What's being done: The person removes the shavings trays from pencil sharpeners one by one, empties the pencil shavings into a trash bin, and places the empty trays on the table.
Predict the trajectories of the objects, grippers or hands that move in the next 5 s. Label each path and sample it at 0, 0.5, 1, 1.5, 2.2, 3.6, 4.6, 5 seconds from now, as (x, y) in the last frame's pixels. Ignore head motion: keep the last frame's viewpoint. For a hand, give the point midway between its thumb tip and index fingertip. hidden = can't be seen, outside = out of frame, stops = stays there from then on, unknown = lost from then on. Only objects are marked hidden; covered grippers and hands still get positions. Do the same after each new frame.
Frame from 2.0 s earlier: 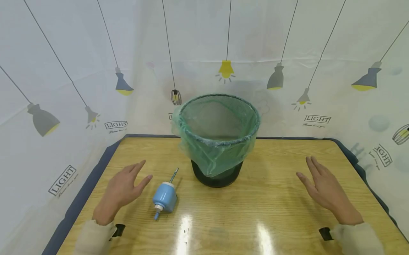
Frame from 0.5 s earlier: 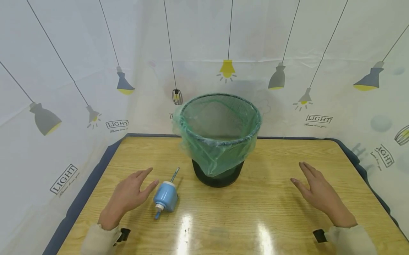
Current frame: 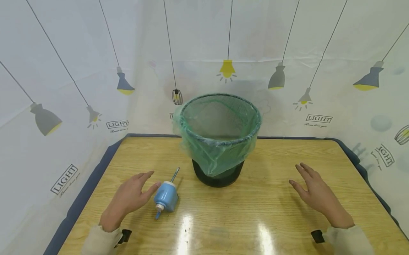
blue pencil sharpener with inserted pencil: (167, 196) (167, 196) (167, 196) (167, 196) (167, 196) (168, 194) (177, 193) (178, 194)
left hand: (160, 175) (163, 177) (167, 180) (170, 183) (171, 187) (172, 191) (181, 188) (181, 188)
right hand: (289, 170) (287, 173) (286, 174) (286, 174) (282, 176) (271, 175) unknown

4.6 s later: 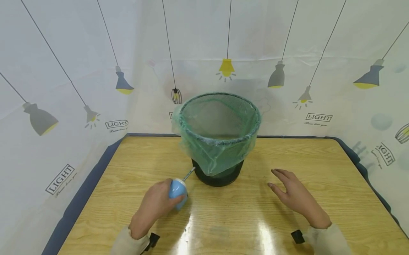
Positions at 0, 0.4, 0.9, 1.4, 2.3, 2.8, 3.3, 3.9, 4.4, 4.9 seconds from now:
blue pencil sharpener with inserted pencil: (177, 193) (178, 194) (180, 196) (182, 198) (190, 197) (197, 196) (201, 195) (205, 196) (208, 196) (211, 198)
left hand: (180, 188) (181, 188) (183, 190) (186, 192) (195, 192) (201, 191) (206, 191) (211, 191) (213, 192) (217, 195)

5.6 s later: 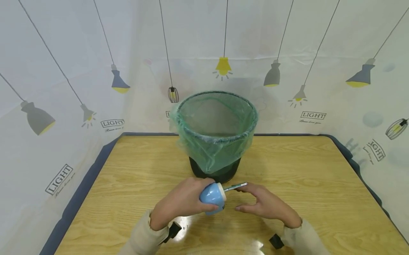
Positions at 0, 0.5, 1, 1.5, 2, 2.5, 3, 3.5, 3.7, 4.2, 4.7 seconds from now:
blue pencil sharpener with inserted pencil: (213, 197) (215, 198) (219, 199) (221, 199) (221, 200) (221, 202) (221, 203) stops
left hand: (217, 194) (219, 196) (224, 198) (226, 197) (227, 198) (227, 199) (228, 201) (227, 202) stops
right hand: (233, 195) (231, 195) (228, 195) (227, 197) (226, 198) (226, 200) (227, 201) stops

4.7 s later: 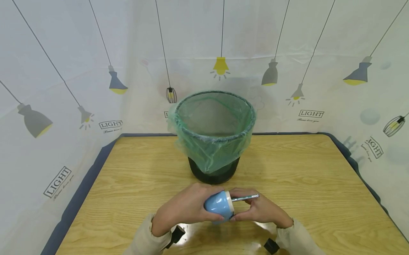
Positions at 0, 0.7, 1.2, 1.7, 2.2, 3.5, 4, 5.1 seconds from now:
blue pencil sharpener with inserted pencil: (219, 205) (219, 204) (218, 204) (216, 203) (215, 204) (209, 205) (208, 204) (205, 202)
clear gray shavings tray: hidden hidden hidden (230, 204) (230, 204) (230, 204) (231, 203) (237, 196)
left hand: (226, 203) (225, 202) (225, 202) (222, 201) (221, 201) (216, 202) (215, 201) (212, 199)
right hand: (227, 203) (226, 203) (225, 202) (227, 200) (227, 201) (232, 199) (235, 199) (241, 191)

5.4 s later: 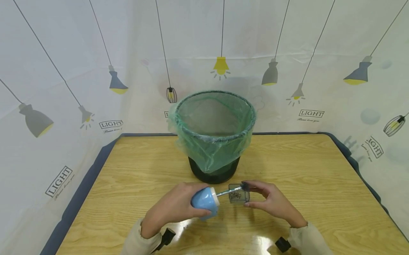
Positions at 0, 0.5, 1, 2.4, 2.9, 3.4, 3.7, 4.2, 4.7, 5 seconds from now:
blue pencil sharpener with inserted pencil: (205, 202) (203, 201) (202, 203) (201, 208) (202, 210) stops
clear gray shavings tray: (238, 194) (243, 191) (247, 187) (251, 182) stops
left hand: (212, 198) (211, 198) (209, 199) (206, 203) (207, 205) (207, 206) (207, 206) (207, 206) (208, 205) (208, 198)
right hand: (242, 189) (246, 187) (250, 183) (254, 179) stops

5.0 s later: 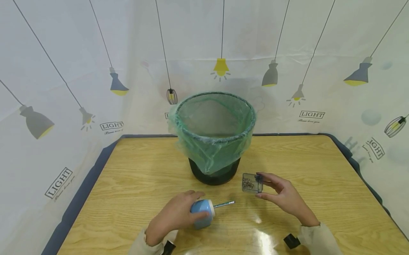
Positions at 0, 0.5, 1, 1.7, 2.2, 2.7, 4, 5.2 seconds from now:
clear gray shavings tray: (252, 183) (252, 182) (255, 181) (254, 180) (255, 181) (256, 181) (259, 179) (271, 161)
left hand: (209, 200) (204, 189) (201, 175) (200, 162) (200, 153) (201, 149) (208, 145) (207, 146)
right hand: (255, 180) (255, 179) (257, 178) (257, 177) (258, 177) (258, 177) (263, 176) (273, 160)

